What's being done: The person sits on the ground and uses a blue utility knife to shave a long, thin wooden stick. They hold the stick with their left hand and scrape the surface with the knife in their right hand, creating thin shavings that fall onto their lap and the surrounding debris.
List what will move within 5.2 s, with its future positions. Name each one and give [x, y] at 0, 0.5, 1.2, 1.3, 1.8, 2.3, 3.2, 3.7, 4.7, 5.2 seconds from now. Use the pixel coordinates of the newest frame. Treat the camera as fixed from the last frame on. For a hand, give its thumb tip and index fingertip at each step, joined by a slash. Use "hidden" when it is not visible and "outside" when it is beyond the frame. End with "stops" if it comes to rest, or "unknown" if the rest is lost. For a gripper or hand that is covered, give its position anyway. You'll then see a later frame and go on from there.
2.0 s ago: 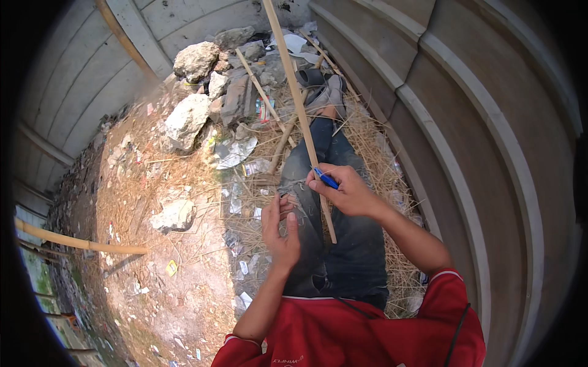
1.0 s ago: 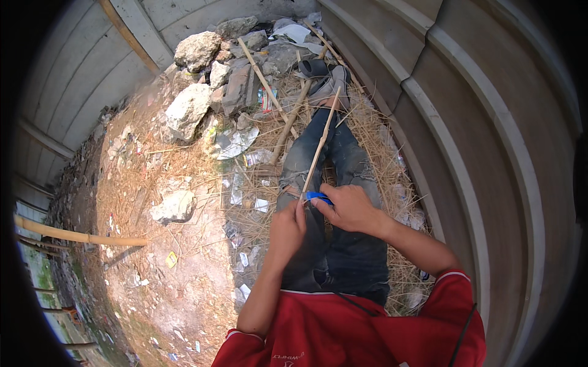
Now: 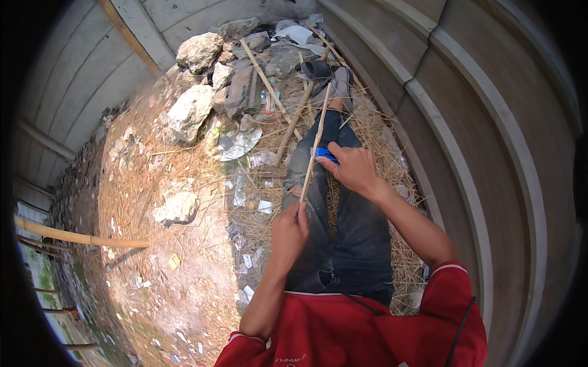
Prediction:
long thin wooden stick: [311, 162] [349, 194] [334, 189] [333, 190] [326, 180] [320, 181] [315, 177] [312, 184] [321, 195] [325, 197]
blue utility knife: [326, 155] [392, 104] [359, 166] [365, 156] [392, 121] [334, 176] [332, 165] [332, 172] [344, 179] [408, 123]
left hand: [303, 205]/[304, 205] [326, 235]/[335, 238] [312, 226]/[318, 224] [312, 226]/[317, 225] [301, 228]/[305, 225] [304, 222]/[304, 216] [299, 217]/[307, 222] [296, 227]/[298, 228] [298, 233]/[299, 230] [296, 239]/[298, 236]
right hand: [319, 161]/[334, 156] [385, 108]/[377, 125] [347, 168]/[347, 164] [345, 164]/[347, 163] [389, 122]/[392, 128] [327, 181]/[344, 181] [322, 172]/[330, 175] [323, 177]/[338, 172] [339, 181]/[335, 170] [395, 110]/[384, 118]

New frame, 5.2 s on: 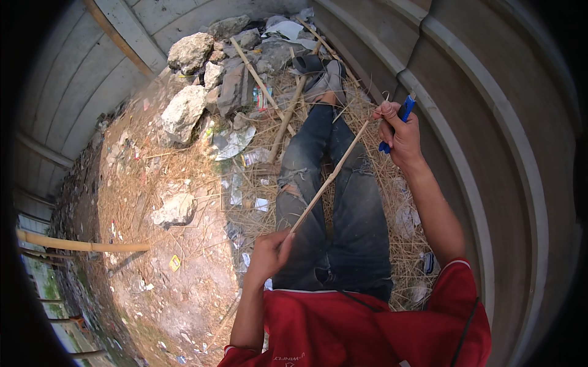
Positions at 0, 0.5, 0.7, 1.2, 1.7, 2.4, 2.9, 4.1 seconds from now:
long thin wooden stick: [320, 193] [308, 172] [313, 172] [313, 178] [317, 177] [319, 187] [330, 188] [315, 177]
blue utility knife: [401, 115] [343, 160] [317, 202] [329, 166] [334, 165] [339, 172] [358, 152] [331, 163]
left hand: [291, 237]/[293, 233] [295, 213]/[294, 207] [303, 211]/[301, 205] [301, 221]/[299, 215] [303, 217]/[306, 218] [301, 224]/[302, 219] [309, 223]/[309, 222] [300, 213]/[302, 218]
right hand: [388, 102]/[377, 110] [345, 163]/[353, 172] [312, 206]/[328, 205] [324, 171]/[338, 169] [327, 171]/[344, 168] [335, 177]/[335, 167] [338, 165]/[346, 167] [327, 168]/[338, 164]

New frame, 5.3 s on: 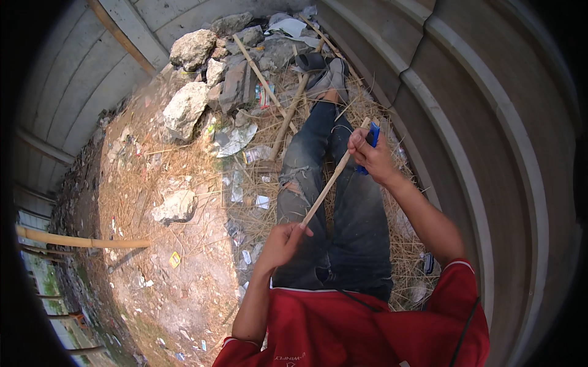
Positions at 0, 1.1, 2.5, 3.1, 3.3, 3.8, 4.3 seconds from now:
long thin wooden stick: [328, 186] [309, 183] [315, 190] [317, 197] [314, 197] [320, 200] [302, 193]
blue utility knife: [370, 142] [327, 186] [326, 181] [367, 137] [326, 200] [339, 155] [311, 197]
left hand: [303, 224]/[309, 235] [301, 207]/[306, 199] [304, 224]/[304, 213] [305, 231]/[316, 225] [304, 211]/[315, 203] [308, 225]/[318, 213] [296, 209]/[307, 197]
right hand: [353, 138]/[350, 147] [323, 194]/[335, 192] [322, 186]/[333, 186] [362, 139]/[365, 145] [322, 206]/[332, 202] [337, 158]/[345, 164] [307, 202]/[317, 195]

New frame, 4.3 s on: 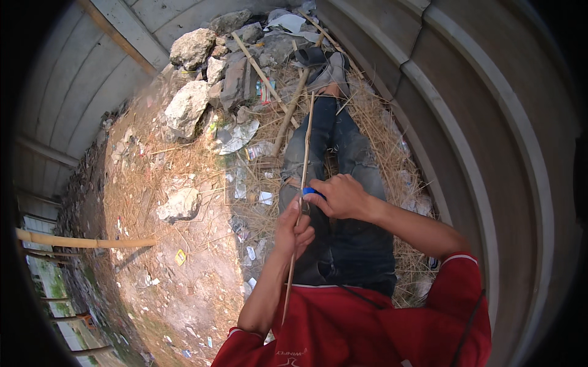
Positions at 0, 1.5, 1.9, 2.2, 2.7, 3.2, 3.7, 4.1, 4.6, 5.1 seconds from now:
long thin wooden stick: [302, 188] [318, 189] [329, 192] [258, 146] [215, 148] [310, 150] [320, 142] [305, 141] [319, 146] [320, 145]
blue utility knife: [312, 193] [339, 167] [372, 135] [405, 109] [324, 165] [321, 141] [329, 111] [320, 170] [322, 178] [333, 149]
left hand: [296, 205]/[308, 192] [302, 217]/[316, 207] [309, 225]/[322, 215] [257, 191]/[247, 168] [214, 151]/[210, 132] [305, 186]/[292, 164] [313, 210]/[316, 196] [298, 204]/[311, 197] [302, 220]/[312, 213] [302, 234]/[311, 225]
right hand: [308, 198]/[318, 190] [331, 175]/[329, 162] [359, 126]/[355, 139] [386, 105]/[390, 97] [301, 171]/[297, 168] [304, 129]/[302, 139] [308, 108]/[312, 116] [314, 176]/[326, 171] [318, 183]/[325, 177] [329, 153]/[336, 151]

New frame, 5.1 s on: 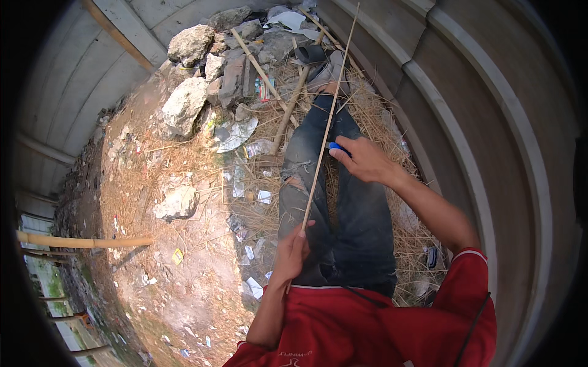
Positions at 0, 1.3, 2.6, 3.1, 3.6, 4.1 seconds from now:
long thin wooden stick: [324, 143] [357, 150] [321, 129] [327, 136] [356, 150] [331, 138]
blue utility knife: [337, 148] [396, 73] [316, 191] [328, 162] [408, 71] [346, 127]
left hand: [304, 233]/[313, 224] [304, 252]/[317, 246] [304, 202]/[311, 193] [304, 219]/[309, 211] [301, 253]/[308, 244] [303, 219]/[310, 209]
right hand: [333, 151]/[341, 150] [390, 69]/[394, 87] [311, 197]/[321, 190] [322, 165]/[335, 167] [403, 69]/[406, 80] [328, 130]/[330, 133]

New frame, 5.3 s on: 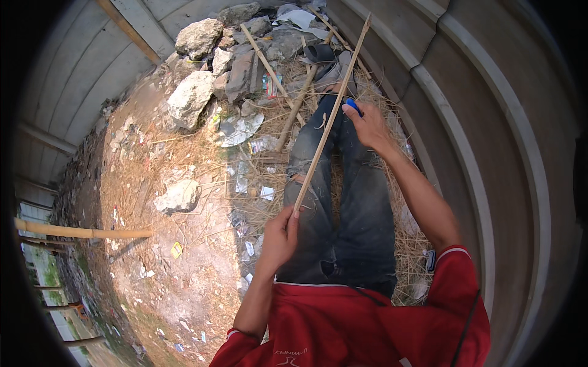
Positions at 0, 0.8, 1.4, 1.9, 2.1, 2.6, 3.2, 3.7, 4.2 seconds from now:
long thin wooden stick: [325, 136] [327, 131] [334, 133] [325, 127] [328, 144] [343, 156] [327, 133] [342, 150] [333, 151]
blue utility knife: [353, 106] [332, 148] [378, 126] [317, 191] [338, 142] [377, 99] [326, 185] [365, 102] [347, 126]
left hand: [296, 218]/[301, 213] [297, 211]/[301, 212] [295, 226]/[303, 230] [302, 205]/[308, 203] [303, 217]/[310, 215] [297, 241]/[302, 236] [307, 212]/[309, 194] [310, 227]/[315, 210] [309, 215]/[320, 201]
right hand: [347, 108]/[357, 112] [328, 150]/[343, 152] [374, 112]/[372, 128] [316, 190]/[329, 185] [333, 144]/[345, 150] [374, 100]/[380, 111] [322, 190]/[333, 187] [354, 107]/[363, 117] [338, 138]/[350, 147]

